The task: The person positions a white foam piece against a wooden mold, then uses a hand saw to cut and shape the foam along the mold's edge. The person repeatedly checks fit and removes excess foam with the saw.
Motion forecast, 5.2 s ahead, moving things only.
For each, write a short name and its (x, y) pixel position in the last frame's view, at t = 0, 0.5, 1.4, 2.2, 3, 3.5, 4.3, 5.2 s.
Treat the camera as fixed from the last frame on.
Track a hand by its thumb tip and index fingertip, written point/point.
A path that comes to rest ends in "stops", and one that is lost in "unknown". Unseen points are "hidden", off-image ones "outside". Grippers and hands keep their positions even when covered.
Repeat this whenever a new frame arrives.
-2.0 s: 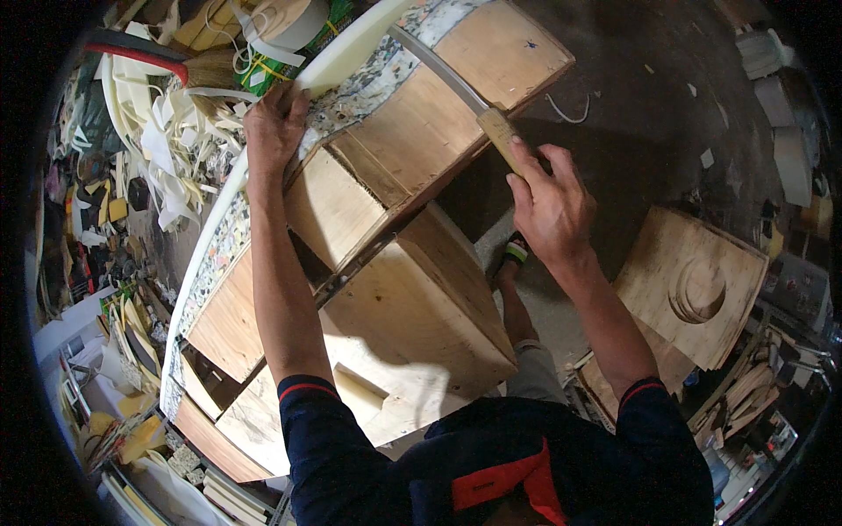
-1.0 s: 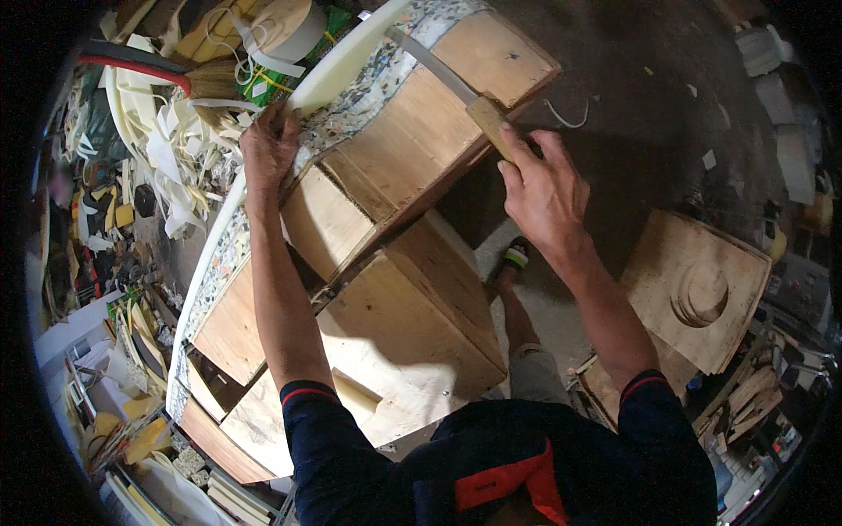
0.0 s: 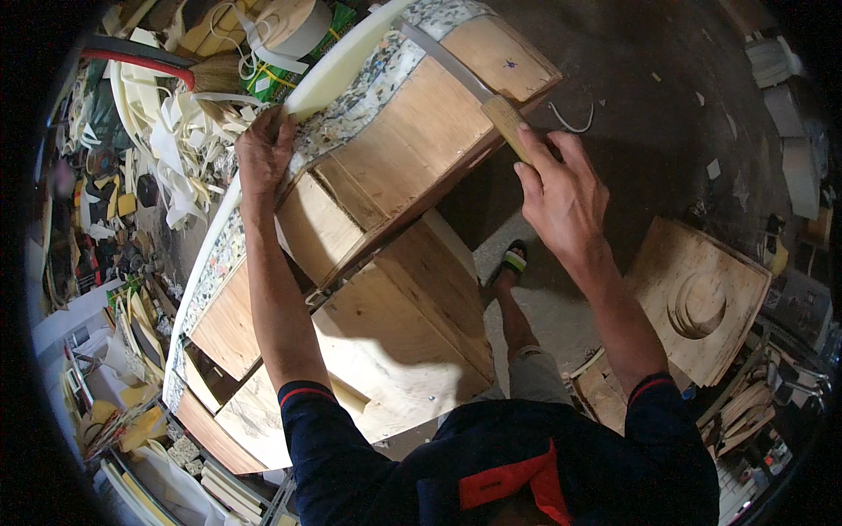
long knife with wooden handle: (482, 92) (479, 82) (481, 74) (504, 70) (612, 215) (624, 239) (664, 269) (658, 257)
tapered white foam strip: (331, 68) (333, 68) (334, 68) (326, 63) (306, 311) (350, 332) (251, 435) (288, 379)
pale yellow foam block: (349, 394) (349, 394) (349, 394) (349, 394) (349, 394) (349, 394) (304, 418) (365, 392)
left hand: (290, 120)/(281, 112) (287, 121)/(279, 113) (286, 121)/(277, 112) (276, 115)/(272, 108) (306, 377)/(299, 364) (359, 387)/(334, 384) (297, 428)/(299, 425) (337, 408)/(334, 409)
right hand: (523, 167)/(525, 128) (526, 158)/(527, 120) (524, 150)/(529, 110) (547, 152)/(557, 116) (612, 291)/(624, 266) (625, 277)/(631, 267) (658, 286)/(667, 280) (654, 285)/(665, 269)

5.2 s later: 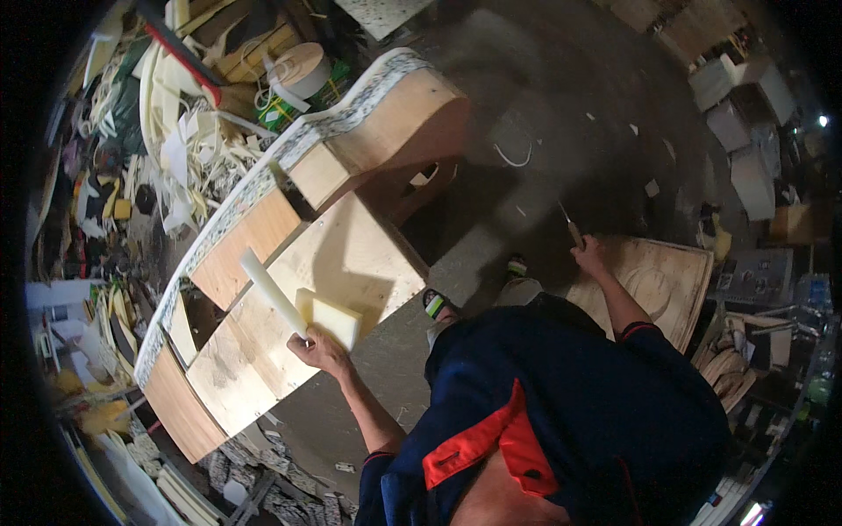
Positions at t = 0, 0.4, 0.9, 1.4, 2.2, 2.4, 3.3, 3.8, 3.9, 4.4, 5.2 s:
long knife with wooden handle: (572, 227) (618, 245) (628, 230) (614, 151) (534, 18) (521, 12) (455, 29) (411, 47) (392, 63) (323, 78) (220, 146)
tapered white foam strip: (274, 295) (383, 198) (377, 144) (327, 2) (405, 18) (398, 20) hidden hidden hidden hidden hidden
pale yellow foam block: (331, 320) (446, 245) (440, 198) (371, 47) (448, 24) (441, 22) (281, 10) hidden hidden hidden hidden
left hand: (307, 327)/(304, 331) (427, 242)/(402, 235) (423, 181)/(405, 183) (366, 28)/(350, 32) (435, 21)/(431, 27) (432, 18)/(430, 25) (274, 15)/(270, 31) (435, 21)/(428, 33) (438, 29)/(433, 42) (426, 75)/(425, 92) (246, 131)/(243, 146)
right hand: (572, 249)/(582, 238) (616, 258)/(621, 257) (626, 240)/(631, 246) (606, 151)/(614, 155) (548, 27)/(553, 30) (530, 16)/(534, 17) (493, 15)/(498, 14) (422, 37)/(418, 40) (401, 54)/(396, 57) (338, 66)/(332, 65) (231, 127)/(230, 126)

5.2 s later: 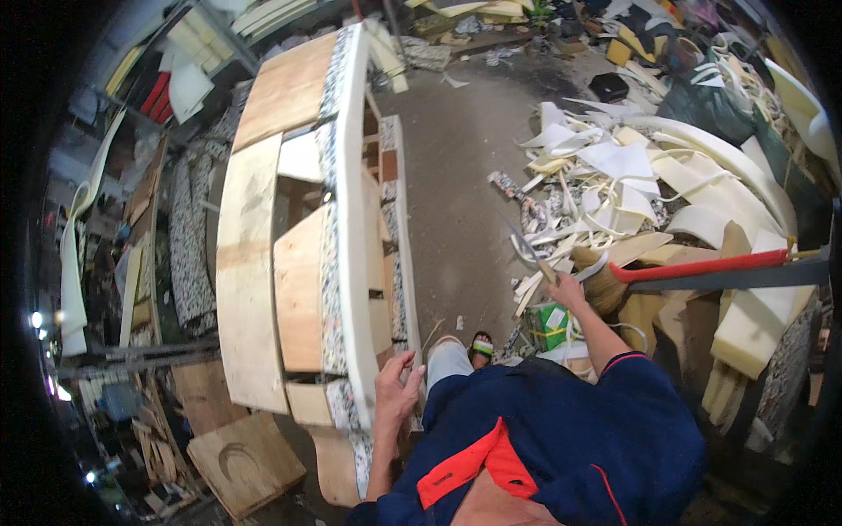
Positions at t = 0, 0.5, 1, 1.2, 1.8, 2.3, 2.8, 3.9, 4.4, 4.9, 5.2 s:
long knife with wooden handle: (539, 260) (581, 238) (539, 122) (518, 82) outside outside (332, 6) hidden hidden hidden hidden
metal spray gun with canister: hidden hidden hidden hidden (381, 80) (381, 80) (381, 80) (381, 80) (381, 80) (385, 77) (367, 45)
left hand: (416, 369)/(408, 354) (430, 169)/(425, 162) (416, 107)/(410, 108) (412, 133)/(405, 140) (408, 79)/(407, 85) (430, 91)/(433, 97) (455, 68)/(461, 76) (428, 67)/(426, 81) (435, 59)/(427, 77) (431, 59)/(425, 76) (406, 57)/(411, 70)
right hand: (548, 289)/(558, 283) (583, 256)/(589, 260) (550, 137)/(556, 139) (528, 89)/(535, 90) outside outside (337, 13)/(343, 13) (378, 51)/(383, 54) (372, 86)/(387, 96) (390, 78)/(395, 81) (384, 39)/(380, 42)

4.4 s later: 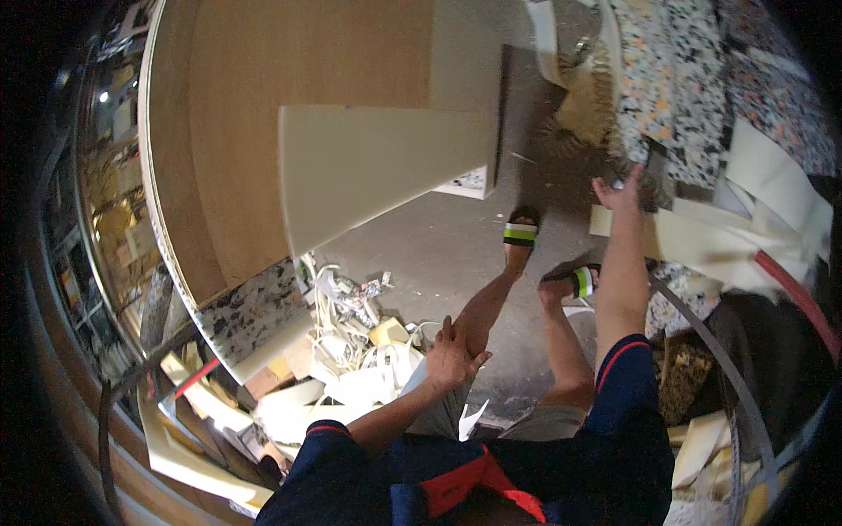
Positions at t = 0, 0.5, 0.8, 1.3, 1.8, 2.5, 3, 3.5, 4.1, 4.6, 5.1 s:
metal spray gun with canister: (637, 188) (635, 211) (633, 259) (415, 464) (385, 476) (383, 481) (367, 493) (375, 454) (347, 477) (325, 505) outside
left hand: (487, 357)/(459, 316) (501, 350)/(475, 313) (512, 320)/(500, 298) (428, 345)/(490, 313) (405, 363)/(453, 339) (432, 368)/(482, 337) (544, 420)/(518, 398) (549, 414)/(520, 387) (550, 410)/(522, 384) (554, 407)/(523, 382) (558, 404)/(526, 381)
right hand: (638, 166)/(617, 185) (633, 218)/(630, 221) (636, 312)/(650, 290) (462, 503)/(470, 478) (444, 521)/(421, 494) (454, 452)/(449, 421) (415, 461)/(429, 395) (423, 399)/(437, 378) (414, 431)/(418, 376) (389, 466)/(402, 406) outside/(387, 455)

